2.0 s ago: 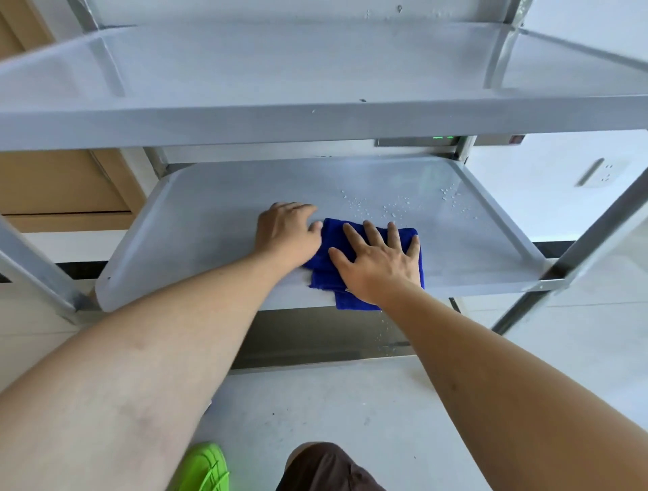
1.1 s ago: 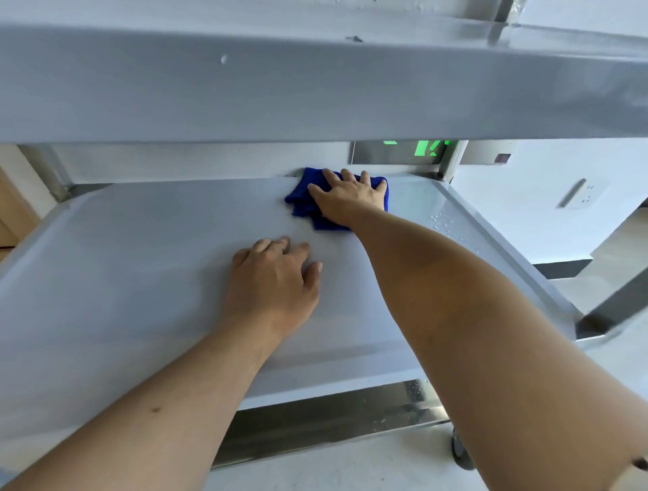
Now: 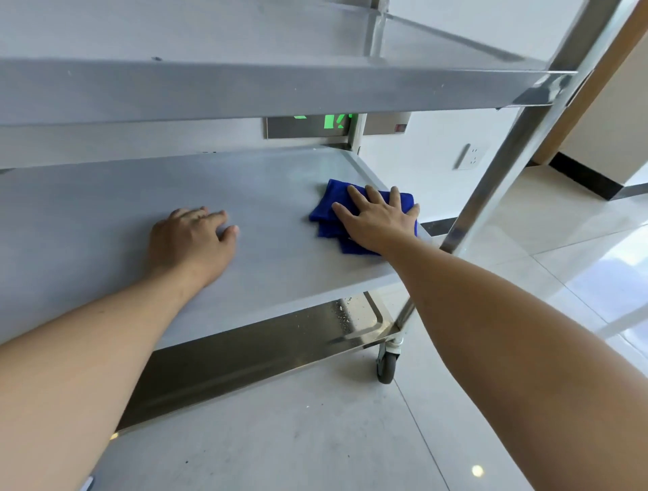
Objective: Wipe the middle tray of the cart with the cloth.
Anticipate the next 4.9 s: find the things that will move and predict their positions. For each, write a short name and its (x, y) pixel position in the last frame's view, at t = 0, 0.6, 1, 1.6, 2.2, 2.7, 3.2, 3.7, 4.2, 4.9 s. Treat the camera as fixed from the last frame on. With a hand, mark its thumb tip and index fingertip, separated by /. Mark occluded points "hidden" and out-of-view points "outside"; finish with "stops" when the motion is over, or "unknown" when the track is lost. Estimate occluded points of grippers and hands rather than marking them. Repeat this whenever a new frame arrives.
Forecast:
blue cleaning cloth: (364, 215) (378, 242) (322, 238) (82, 271) outside (161, 223) (306, 216) (342, 249) (337, 295) (328, 373)
left hand: (229, 225)/(222, 224) (229, 225)/(223, 220) (207, 222)/(200, 232) outside outside (87, 261)/(95, 246) (225, 280)/(218, 261) (267, 334)/(247, 292) (266, 324)/(248, 282) (291, 363)/(308, 345)
right hand: (337, 203)/(351, 188) (345, 226)/(363, 207) (284, 228)/(304, 206) outside/(46, 233) outside (111, 219)/(137, 192) (277, 206)/(294, 188) (300, 243)/(328, 215) (309, 323)/(332, 279) (340, 387)/(333, 359)

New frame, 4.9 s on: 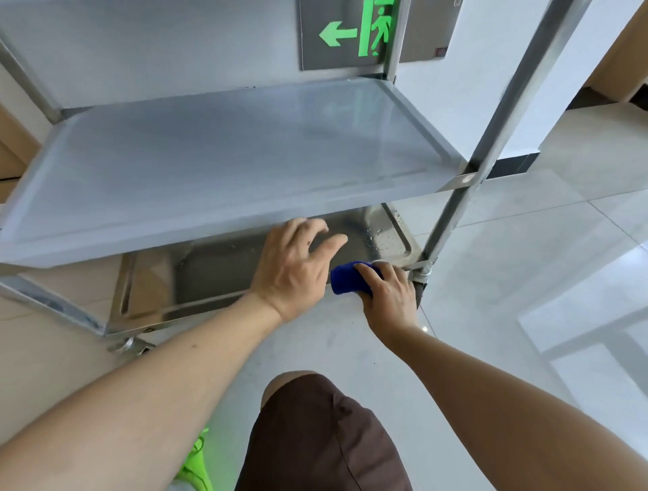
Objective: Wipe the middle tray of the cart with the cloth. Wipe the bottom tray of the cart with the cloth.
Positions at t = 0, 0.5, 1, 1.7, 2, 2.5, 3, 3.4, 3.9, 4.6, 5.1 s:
blue cleaning cloth: (355, 277) (366, 256) (362, 254) (370, 221) (349, 196) (341, 189) (339, 230) (333, 261) (306, 263) (260, 202) (240, 208)
left hand: (321, 249)/(335, 235) (289, 291)/(290, 274) (325, 258)/(324, 250) (328, 248)/(320, 249) (316, 247)/(311, 246) (316, 246)/(313, 245) (294, 245)/(310, 233) (298, 246)/(309, 228) (277, 243)/(285, 227) (217, 245)/(217, 242) (217, 244)/(218, 244)
right hand: (365, 289)/(360, 266) (348, 264)/(356, 240) (342, 265)/(349, 245) (349, 229)/(358, 209) (331, 203)/(339, 186) (328, 196)/(329, 187) (326, 241)/(320, 226) (319, 270)/(316, 249) (291, 277)/(291, 253) (241, 212)/(247, 195) (221, 214)/(226, 200)

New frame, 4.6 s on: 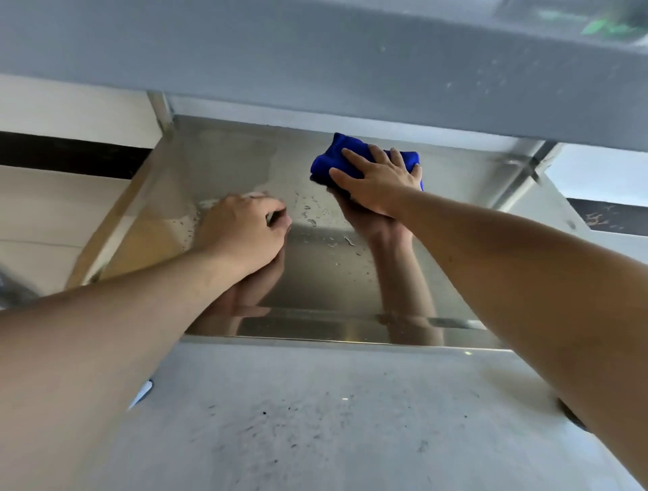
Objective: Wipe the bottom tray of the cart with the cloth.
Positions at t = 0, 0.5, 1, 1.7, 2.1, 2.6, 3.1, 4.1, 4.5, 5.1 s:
blue cleaning cloth: (364, 167) (333, 166) (340, 235) (319, 300) (214, 289) (207, 212) (212, 161) (399, 162) (499, 181) (549, 225)
left hand: (286, 211)/(286, 207) (288, 210)/(286, 211) (268, 210)/(286, 213) (243, 201)/(235, 200) (118, 204)/(121, 206) (128, 189)/(135, 174) (183, 208)/(173, 215) (371, 212)/(351, 209) (461, 240)/(440, 252) (461, 249)/(436, 261)
right hand: (334, 172)/(345, 153) (303, 166)/(311, 150) (310, 240)/(310, 212) (271, 324)/(274, 271) (151, 318)/(163, 265) (142, 228)/(157, 196) (179, 161)/(190, 140) (379, 162)/(388, 152) (481, 180)/(484, 171) (528, 220)/(538, 204)

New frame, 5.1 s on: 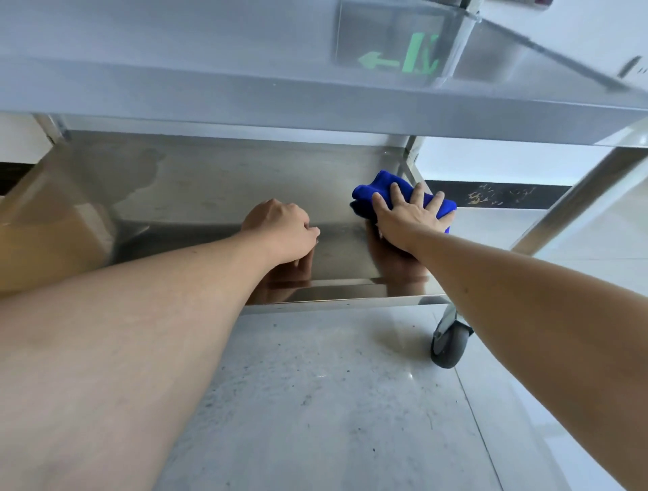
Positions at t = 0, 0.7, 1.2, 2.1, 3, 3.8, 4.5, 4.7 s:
blue cleaning cloth: (400, 201) (259, 197) (66, 236) (201, 290) (427, 256) (393, 288) (438, 293) (557, 213)
left hand: (314, 225)/(299, 238) (126, 214)/(129, 198) outside (217, 183)/(216, 199) (388, 224)/(376, 239) (360, 325)/(351, 295) (290, 300)/(270, 276) (276, 170)/(248, 180)
right hand: (379, 197)/(395, 185) (229, 194)/(243, 182) (0, 247)/(28, 216) (188, 319)/(161, 278) (407, 259)/(411, 234) (392, 298)/(396, 288) (447, 276)/(438, 284) (588, 174)/(546, 211)

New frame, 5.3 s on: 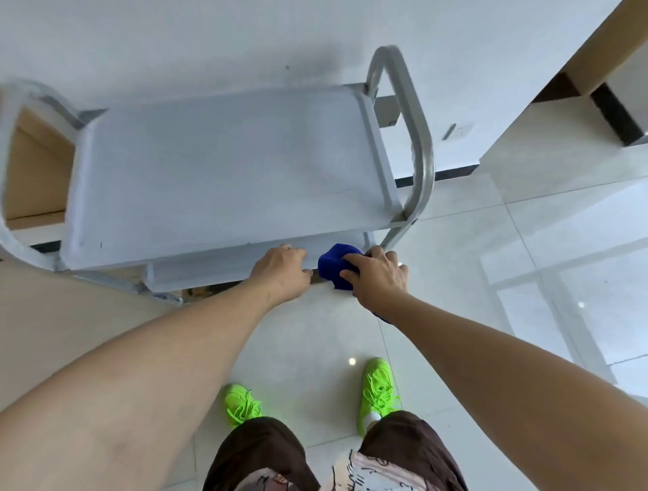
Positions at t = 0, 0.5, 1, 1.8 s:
blue cleaning cloth: (344, 267) (410, 147) (421, 78) (399, 92)
left hand: (308, 266)/(303, 254) (358, 131)/(342, 101) (394, 59)/(376, 32) (377, 64)/(365, 50)
right hand: (345, 265)/(345, 260) (419, 145)/(410, 138) (428, 76)/(419, 69) (394, 106)/(383, 85)

